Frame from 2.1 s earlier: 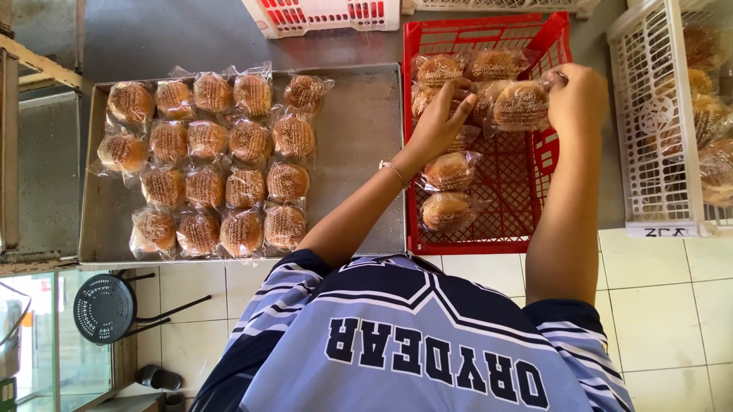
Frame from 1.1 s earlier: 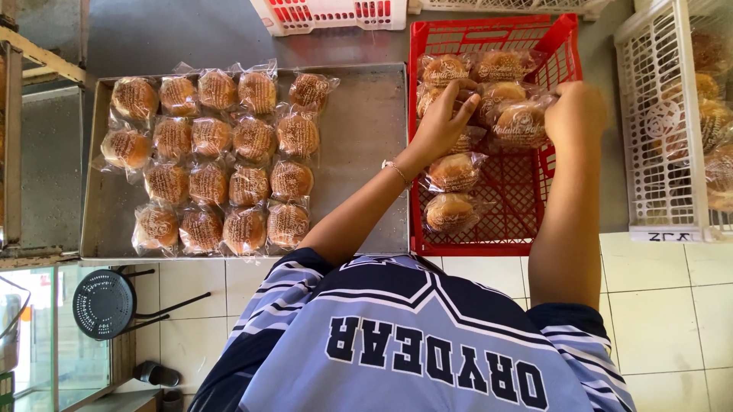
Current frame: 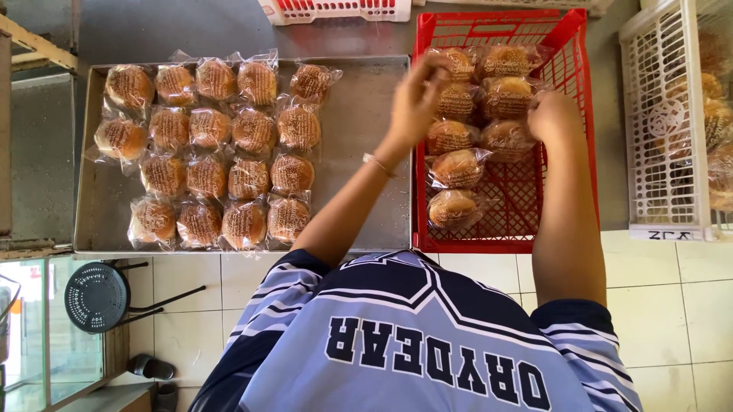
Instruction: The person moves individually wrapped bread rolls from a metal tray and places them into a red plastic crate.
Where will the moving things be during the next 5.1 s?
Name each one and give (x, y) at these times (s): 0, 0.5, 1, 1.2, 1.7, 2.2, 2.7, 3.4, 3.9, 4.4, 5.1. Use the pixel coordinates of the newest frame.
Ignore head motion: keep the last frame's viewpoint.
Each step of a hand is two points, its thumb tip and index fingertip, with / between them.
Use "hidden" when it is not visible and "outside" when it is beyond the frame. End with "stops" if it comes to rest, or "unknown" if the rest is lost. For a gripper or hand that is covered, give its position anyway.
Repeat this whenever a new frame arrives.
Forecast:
wrapped bread roll: (310, 81) (303, 89) (341, 72) (383, 43) (489, 85) (502, 82) (536, 61) (554, 56) (537, 69) (542, 70) (522, 83)
left hand: (443, 75)/(451, 68) (335, 77)/(337, 71) (340, 35)/(339, 36) (359, 13)/(358, 11) (455, 53)/(460, 51) (453, 44)/(458, 56) (478, 77)/(475, 78) (504, 97)/(498, 50) (482, 86)/(478, 80) (485, 91)/(478, 87) (512, 109)/(475, 37)
right hand: (532, 115)/(530, 115) (539, 80)/(535, 76) (523, 84)/(521, 80) (489, 93)/(488, 90) (541, 56)/(506, 56) (557, 54)/(521, 58) (608, 52)/(572, 41) (632, 51)/(614, 37) (614, 51)/(599, 47) (627, 41)/(589, 36) (597, 45)/(558, 50)

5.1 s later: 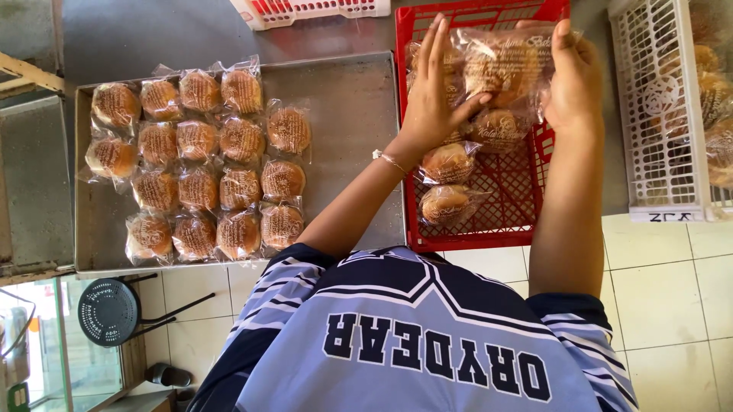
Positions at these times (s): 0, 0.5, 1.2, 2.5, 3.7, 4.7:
wrapped bread roll: (502, 69) (528, 131) (514, 160) (497, 161) stops
wrapped bread roll: (289, 130) (289, 130) (289, 130) (289, 130) (289, 130) (360, 115)
left hand: (495, 96)/(447, 26) (495, 143)/(512, 106) (486, 140)/(496, 133) (194, 191)/(185, 183) (227, 173)/(216, 161) (365, 117)/(337, 85)
right hand: (576, 22)/(537, 31) (554, 97)/(554, 95) (530, 136)/(527, 128) (571, 163)/(597, 132) (566, 170)/(581, 146) (541, 162)/(557, 130)

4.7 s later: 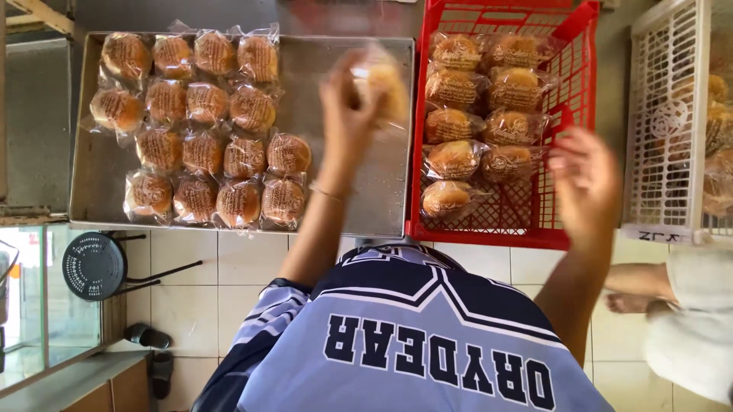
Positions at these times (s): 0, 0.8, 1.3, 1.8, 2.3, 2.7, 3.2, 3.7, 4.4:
wrapped bread roll: (379, 87) (531, 176) (498, 193) stops
wrapped bread roll: (283, 200) (283, 200) (283, 200) (283, 200) (283, 200) (296, 201) (309, 188) (328, 150) (315, 140)
left hand: (384, 88)/(361, 52) (453, 169)/(444, 121) (313, 147)/(303, 117) (234, 152)/(232, 136) (229, 158)/(227, 145) (291, 179)/(293, 165) (308, 169)/(306, 165) (282, 129)/(281, 126) (272, 118)/(275, 120)
right hand: (552, 157)/(574, 128) (558, 166)/(553, 152) (512, 179)/(521, 170) (481, 215)/(478, 210) (452, 196)/(455, 199) (424, 189)/(427, 184) (392, 194)/(388, 189) (339, 162)/(351, 145) (337, 130)/(340, 123)

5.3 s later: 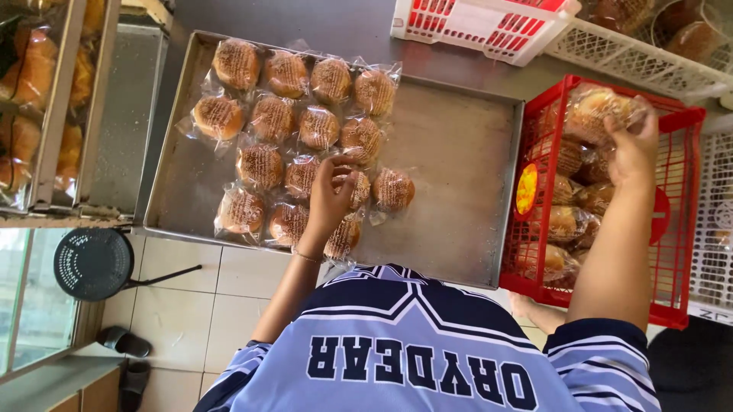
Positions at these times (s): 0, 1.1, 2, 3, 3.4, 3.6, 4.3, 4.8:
wrapped bread roll: (601, 114) (586, 114) (575, 114) stops
wrapped bread roll: (393, 189) (393, 189) (376, 184) (480, 182) (605, 152) (592, 154) (583, 156) (571, 170)
left hand: (356, 174)/(353, 162) (317, 184)/(314, 170) (376, 220)/(360, 215) (447, 218)/(459, 166) (580, 199)/(598, 147) (560, 199)/(583, 152) (538, 191)/(548, 167) (336, 207)/(333, 181)
right hand: (608, 115)/(640, 93) (599, 108)/(618, 95) (389, 178)/(406, 162) (497, 187)/(513, 172) (643, 148)/(630, 144) (626, 156)/(610, 152) (604, 159)/(610, 155) (415, 213)/(411, 200)

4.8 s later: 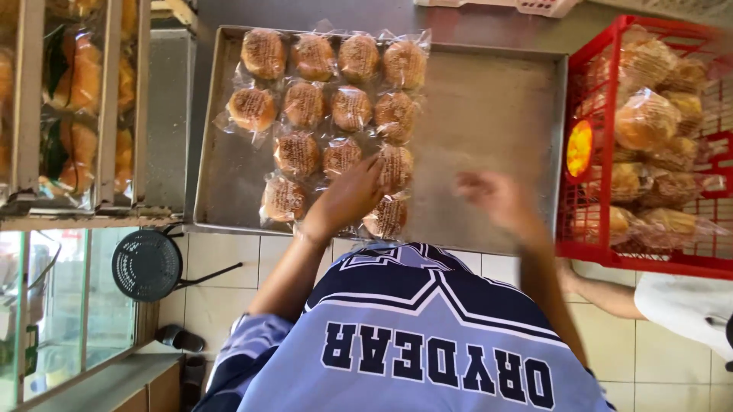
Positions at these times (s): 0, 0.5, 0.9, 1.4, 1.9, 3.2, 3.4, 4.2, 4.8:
wrapped bread roll: (386, 215) (364, 222) (386, 218) (462, 202) (520, 240) (659, 181) (633, 184) (631, 176) (631, 176)
wrapped bread roll: (393, 167) (393, 167) (393, 167) (393, 167) (393, 167) (393, 167) (393, 167) (394, 178) (400, 201)
left hand: (388, 188)/(382, 163) (378, 243)/(361, 197) (384, 229)/(379, 186) (452, 209)/(450, 170) (491, 245)/(502, 206) (625, 212)/(634, 166) (605, 215)/(604, 176) (397, 182)/(390, 158) (396, 195)/(373, 192)
right hand: (469, 189)/(463, 177) (391, 216)/(392, 214) (410, 221)/(408, 214) (491, 206)/(469, 186) (523, 217)/(510, 207) (700, 176)/(695, 161) (667, 177)/(667, 161) (469, 196)/(469, 183) (436, 198)/(436, 188)

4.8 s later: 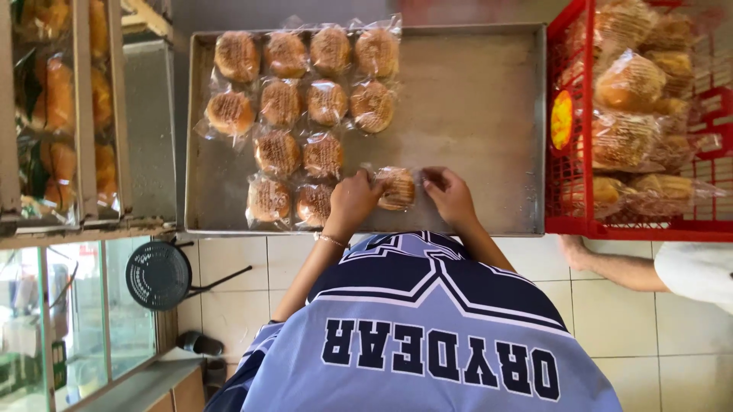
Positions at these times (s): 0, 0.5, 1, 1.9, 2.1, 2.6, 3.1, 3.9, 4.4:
wrapped bread roll: (394, 189) (431, 203) (458, 186) (662, 190) (646, 190) (628, 195) stops
wrapped bread roll: (372, 105) (372, 105) (372, 105) (372, 105) (372, 105) (372, 105) (372, 105) (385, 106) (435, 94)
left hand: (387, 182)/(365, 183) (440, 187)/(422, 157) (456, 161)/(461, 162) (643, 167)/(660, 157) (630, 163)/(648, 155) (563, 144)/(577, 130) (326, 173)/(316, 162) (375, 72)/(371, 71) (427, 62)/(418, 62)
right hand: (428, 181)/(427, 172) (459, 184)/(456, 170) (483, 194)/(484, 174) (699, 186)/(721, 160) (672, 190)/(693, 163) (665, 185)/(690, 160) (484, 173)/(478, 154) (402, 160)/(392, 156) (458, 157)/(450, 143)

